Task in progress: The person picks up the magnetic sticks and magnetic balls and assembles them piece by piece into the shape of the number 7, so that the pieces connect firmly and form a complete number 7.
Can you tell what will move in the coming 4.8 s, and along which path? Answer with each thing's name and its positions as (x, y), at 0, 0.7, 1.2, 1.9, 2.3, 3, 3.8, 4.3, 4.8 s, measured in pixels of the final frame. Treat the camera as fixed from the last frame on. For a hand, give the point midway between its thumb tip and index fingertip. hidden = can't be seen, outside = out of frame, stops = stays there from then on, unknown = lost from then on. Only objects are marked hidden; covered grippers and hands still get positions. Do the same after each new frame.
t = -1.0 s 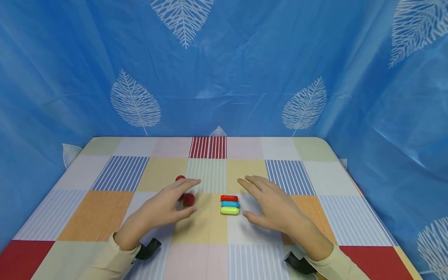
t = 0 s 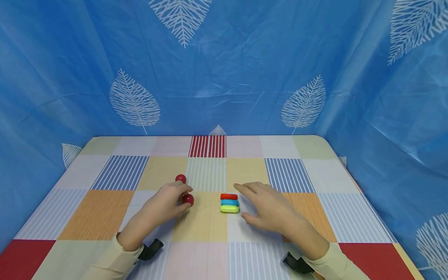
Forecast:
red magnetic ball: (188, 200) (187, 207) (191, 215) (198, 219) (199, 220) (203, 223) (205, 225) (208, 227) (210, 228)
yellow-green magnetic stick: (230, 209) (230, 209) (228, 215) (234, 218) (234, 217) (235, 217) (234, 218) (232, 220) (229, 226)
left hand: (192, 200) (190, 210) (194, 217) (201, 220) (202, 221) (206, 225) (207, 228) (209, 231) (211, 232)
right hand: (239, 201) (236, 216) (235, 220) (240, 218) (240, 217) (240, 218) (240, 219) (239, 221) (235, 227)

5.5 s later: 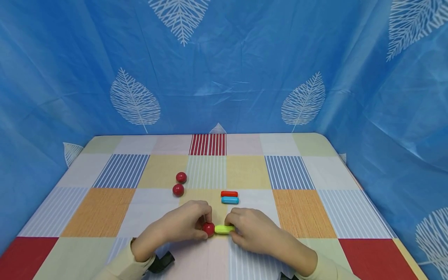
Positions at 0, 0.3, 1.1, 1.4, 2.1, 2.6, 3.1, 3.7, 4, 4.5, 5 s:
red magnetic ball: (178, 190) (178, 190) (178, 190) (178, 190) (178, 190) (177, 190) (183, 192) (198, 198) (206, 202) (217, 208) (229, 211)
right hand: (231, 232) (230, 231) (221, 205) (210, 199) (187, 190) (178, 190) (184, 194) (200, 200) (208, 204) (218, 210) (230, 214)

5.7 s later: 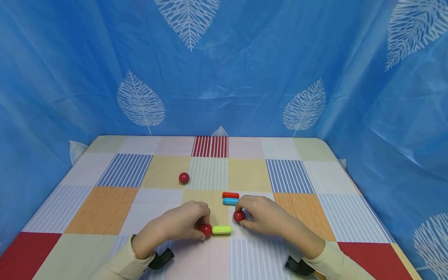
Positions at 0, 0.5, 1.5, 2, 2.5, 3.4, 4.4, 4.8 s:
blue magnetic stick: (231, 201) (231, 201) (231, 201) (231, 201) (231, 201) (234, 205) (251, 218) (254, 223)
left hand: (207, 234) (208, 232) (207, 225) stops
right hand: (240, 218) (244, 223) (239, 226) (241, 220) (235, 205) (236, 209) (254, 220) (258, 227)

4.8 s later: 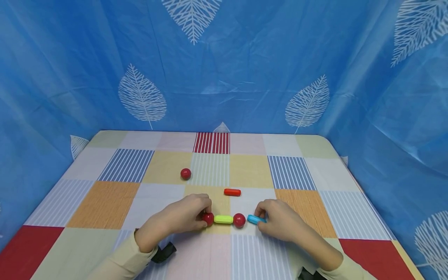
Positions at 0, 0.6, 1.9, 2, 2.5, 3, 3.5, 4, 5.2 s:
red magnetic ball: (239, 220) (239, 220) (239, 220) (239, 220) (239, 220) (238, 217) (238, 213) stops
yellow-green magnetic stick: (223, 219) (223, 219) (223, 219) (223, 219) (223, 219) (223, 217) (223, 213) stops
blue magnetic stick: (256, 220) (255, 224) (242, 247) (240, 247) (236, 238) (237, 234) (237, 230) (236, 227) (235, 231)
right hand: (260, 223) (257, 227) (246, 248) (244, 249) (239, 240) (241, 237) (242, 229) (243, 224) (244, 195)

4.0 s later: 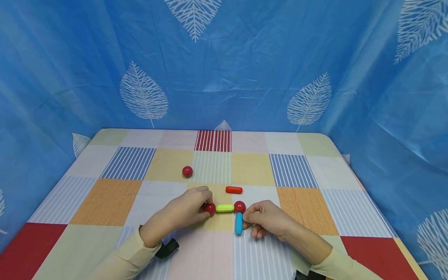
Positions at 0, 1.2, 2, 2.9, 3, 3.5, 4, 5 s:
red magnetic stick: (234, 190) (234, 190) (237, 191) (247, 196) (246, 197) (242, 208) (234, 222) (221, 248)
right hand: (245, 222) (246, 193) (242, 194) (253, 199) (253, 201) (249, 212) (240, 226) (228, 248)

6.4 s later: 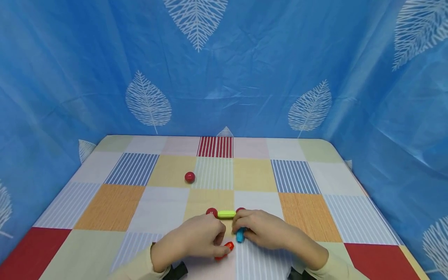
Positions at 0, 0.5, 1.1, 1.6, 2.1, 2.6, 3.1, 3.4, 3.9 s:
red magnetic ball: (190, 177) (190, 177) (190, 177) (190, 177) (190, 177) (189, 179) (189, 186) (190, 193) (194, 210)
left hand: (224, 249) (224, 251) (229, 249) (226, 225) (200, 175) (192, 181) (193, 187) (193, 196) (197, 214)
right hand: (239, 235) (237, 235) (236, 233) (237, 233) (237, 233) (237, 236) (234, 245) stops

